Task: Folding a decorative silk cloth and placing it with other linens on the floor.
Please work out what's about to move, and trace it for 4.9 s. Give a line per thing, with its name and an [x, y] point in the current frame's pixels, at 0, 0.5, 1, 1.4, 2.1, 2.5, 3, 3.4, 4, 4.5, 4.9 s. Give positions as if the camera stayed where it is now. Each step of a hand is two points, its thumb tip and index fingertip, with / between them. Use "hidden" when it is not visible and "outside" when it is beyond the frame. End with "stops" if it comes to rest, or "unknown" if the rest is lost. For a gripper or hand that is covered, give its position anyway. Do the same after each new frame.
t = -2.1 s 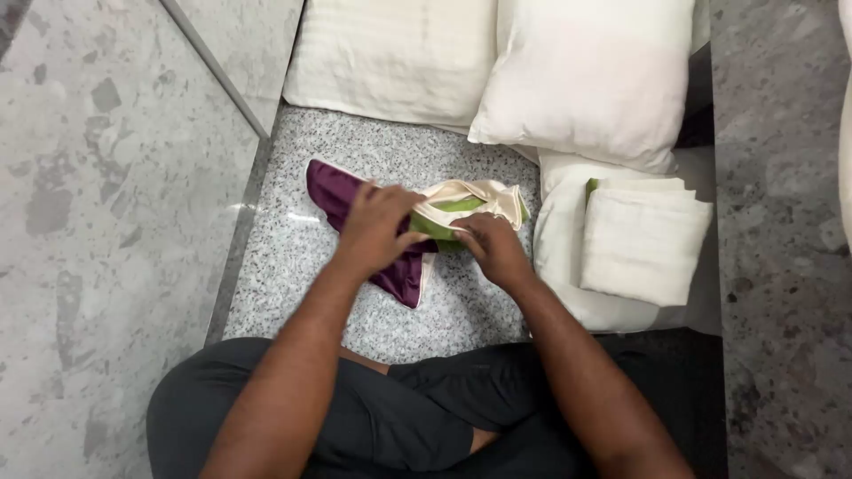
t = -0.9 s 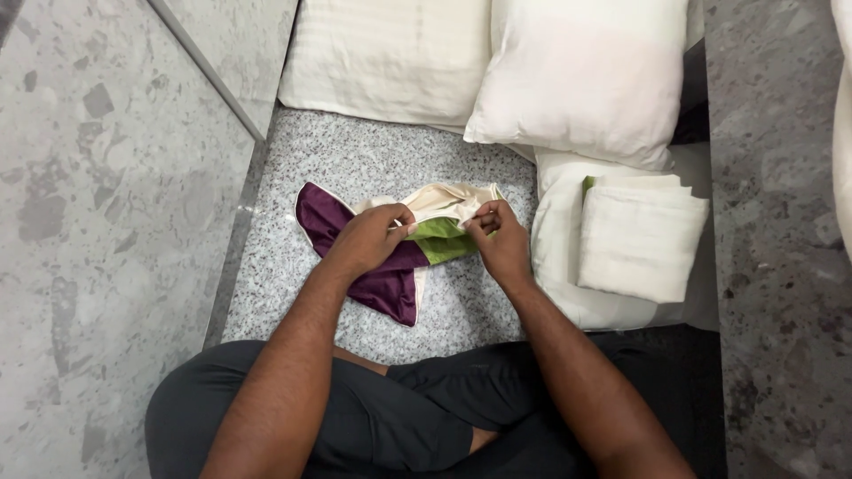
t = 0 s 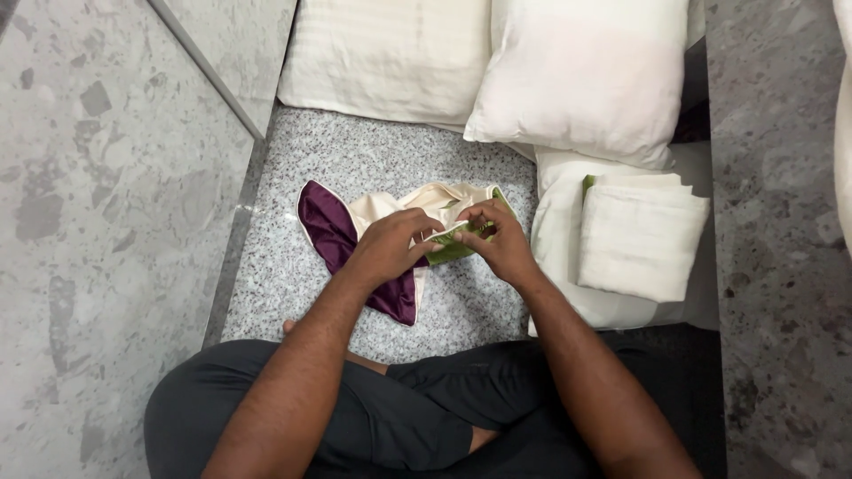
cream, green and purple silk cushion cover: [406, 243] [409, 247] [411, 247] [409, 243] [401, 253] [400, 250] [413, 225] [395, 245] [401, 242] [405, 209] [427, 158]
left hand: [437, 250]/[438, 230] [442, 238]/[436, 226] [440, 230]/[429, 224] [388, 184]/[384, 190] [443, 247]/[437, 223] [406, 212]/[402, 202] [399, 200]/[386, 172] [446, 235]/[443, 218] [423, 197]/[424, 189] [336, 159]/[341, 151] [298, 144]/[318, 130]
right hand: [456, 237]/[462, 222] [464, 229]/[466, 212] [457, 236]/[455, 222] [481, 222]/[482, 215] [460, 234]/[455, 228] [481, 224]/[481, 219] [524, 197]/[522, 189] [466, 227]/[465, 214] [455, 249]/[457, 235] [494, 202]/[491, 195] [543, 193]/[533, 189]

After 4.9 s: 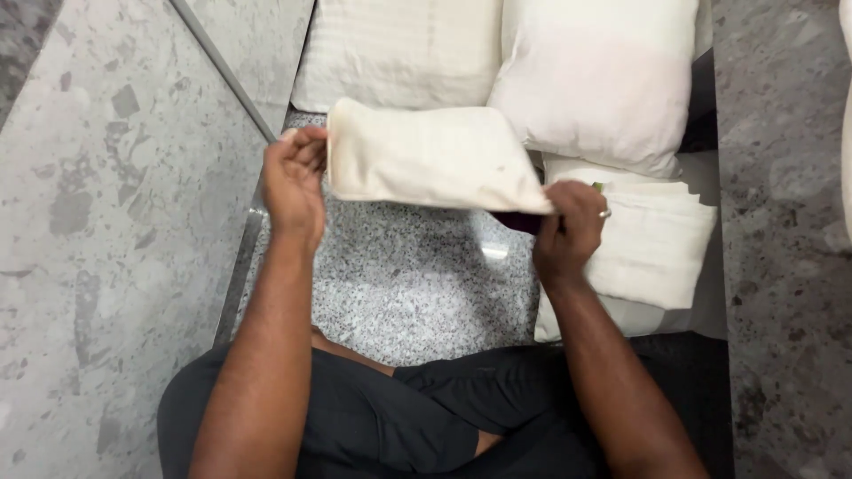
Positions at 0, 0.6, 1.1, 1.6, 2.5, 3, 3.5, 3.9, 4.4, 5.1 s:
cream, green and purple silk cushion cover: [437, 162] [425, 226] [421, 235] [420, 239] [441, 250] [438, 243] [432, 239] [432, 239] [432, 239] [419, 246]
left hand: [310, 147]/[330, 134] [336, 241]/[318, 222] [324, 264]/[315, 258] [408, 298]/[417, 246] [397, 189]/[393, 170] [403, 213]/[376, 180] [421, 214]/[400, 177] [398, 197]/[377, 168] [436, 271]/[437, 248] [461, 256]/[465, 228]
right hand: [551, 198]/[542, 193] [492, 263]/[488, 249] [482, 295]/[470, 245] [454, 296]/[449, 244] [499, 214]/[496, 188] [469, 217]/[500, 180] [447, 221]/[464, 185] [489, 204]/[500, 180] [507, 226]/[510, 213] [495, 238]/[509, 222]

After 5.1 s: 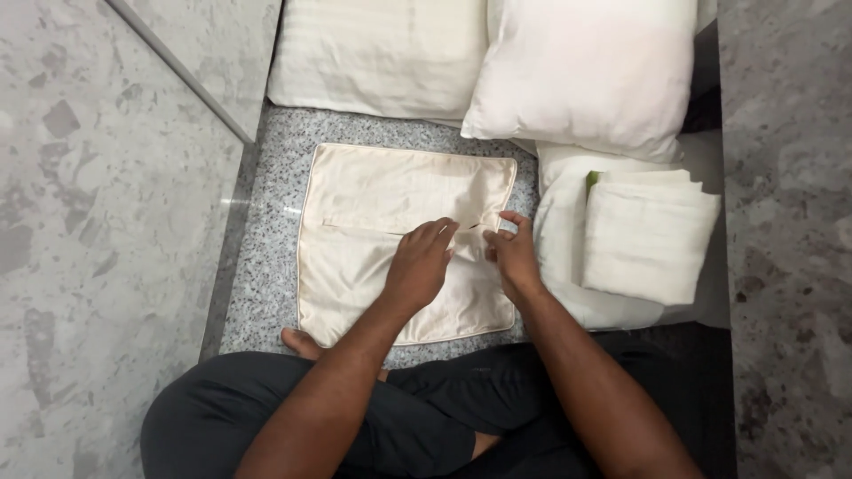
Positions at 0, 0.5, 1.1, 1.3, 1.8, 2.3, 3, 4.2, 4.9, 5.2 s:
left hand: [451, 255]/[454, 224] [448, 252]/[457, 236] [453, 245]/[451, 222] [456, 243]/[447, 222] [451, 248]/[455, 228] [451, 241]/[455, 233] [452, 238]/[450, 241] [441, 239]/[435, 240] [444, 234]/[441, 236] [437, 228]/[435, 236]
right hand: [486, 232]/[501, 214] [473, 232]/[468, 229] [462, 241]/[456, 227] [463, 243]/[493, 205] [466, 232]/[468, 233] [464, 235]/[463, 237] [460, 236]/[459, 232] [452, 238]/[463, 255] [461, 233]/[463, 238] [479, 226]/[478, 230]

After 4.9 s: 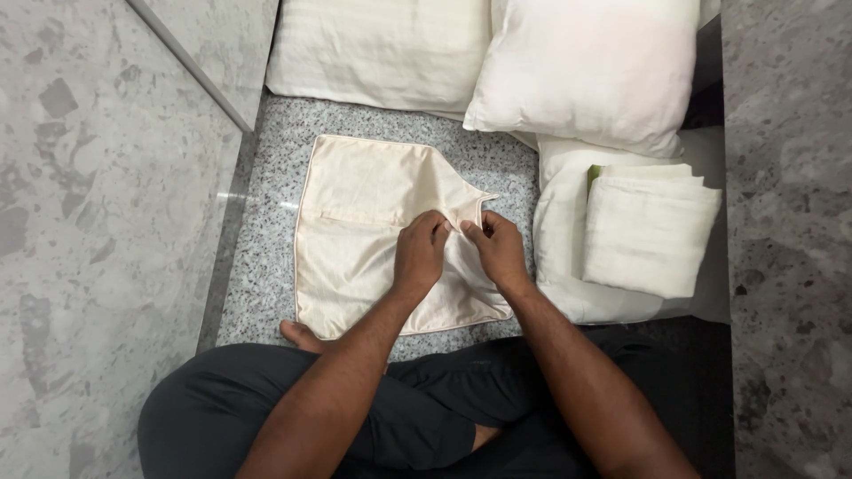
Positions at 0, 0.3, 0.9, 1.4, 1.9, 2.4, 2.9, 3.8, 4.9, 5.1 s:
cream, green and purple silk cushion cover: [395, 237] [399, 237] [410, 238] [416, 242] [418, 243] [423, 246] [427, 247] [434, 246] stops
left hand: [447, 224]/[443, 226] [439, 219]/[437, 227] [434, 212]/[426, 222] [446, 221]/[439, 226] [440, 218]/[433, 222] [439, 218]/[433, 222] [437, 215]/[432, 219] [440, 216]/[434, 217] [428, 210]/[423, 212] [426, 207]/[421, 209]
right hand: [463, 224]/[465, 229] [482, 218]/[480, 222] [497, 210]/[523, 184] [454, 232]/[455, 220] [458, 226]/[462, 219] [452, 231]/[455, 219] [452, 224]/[458, 218] stops

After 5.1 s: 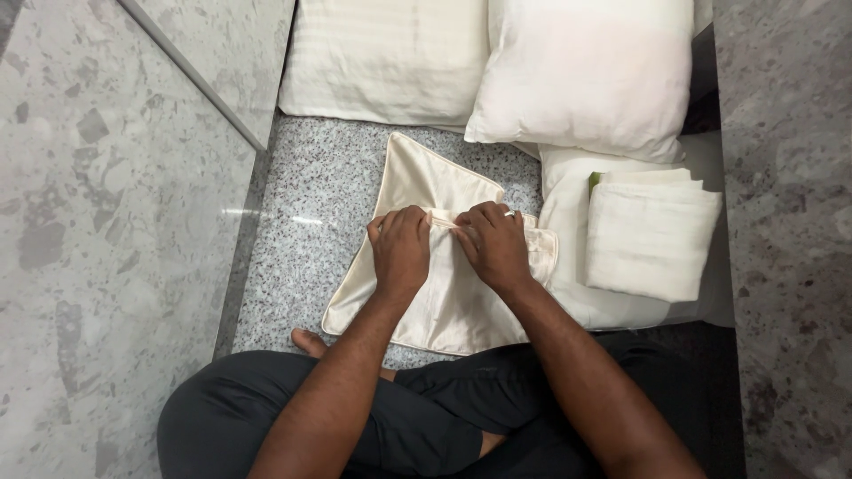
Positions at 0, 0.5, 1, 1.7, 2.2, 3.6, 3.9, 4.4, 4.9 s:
left hand: [429, 217]/[424, 220] [442, 213]/[439, 213] [446, 233]/[445, 234] [449, 233]/[447, 230] [429, 224]/[427, 226] [449, 233]/[442, 234] [448, 232]/[442, 234] [416, 221]/[411, 223] [415, 216]/[411, 219]

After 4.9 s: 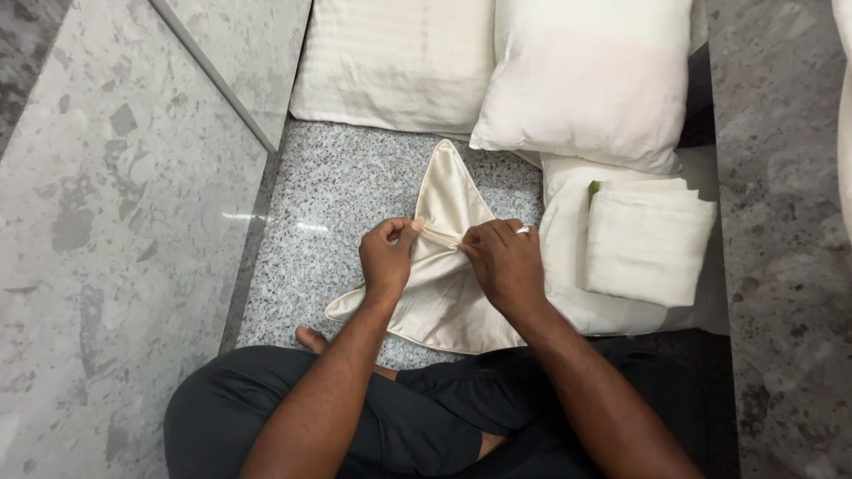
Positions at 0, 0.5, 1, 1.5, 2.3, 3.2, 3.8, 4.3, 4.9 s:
cream, green and purple silk cushion cover: [446, 265] [451, 270] [454, 272] [448, 272] [428, 263] [416, 276] [418, 276] [420, 259] [423, 254]
left hand: [418, 221]/[414, 225] [434, 227]/[431, 227] [418, 223]/[419, 221] [395, 229]/[392, 224] [356, 215]/[362, 210] [427, 239]/[437, 210] [428, 235]/[429, 229] [412, 222]/[415, 199] [438, 270]/[408, 225]
right hand: [463, 248]/[470, 240] [456, 256]/[464, 241] [459, 254]/[468, 241] [453, 249]/[450, 234] [460, 298]/[455, 259] [479, 230]/[478, 234] [484, 228]/[481, 230] [502, 220]/[517, 200] [465, 252]/[471, 214]

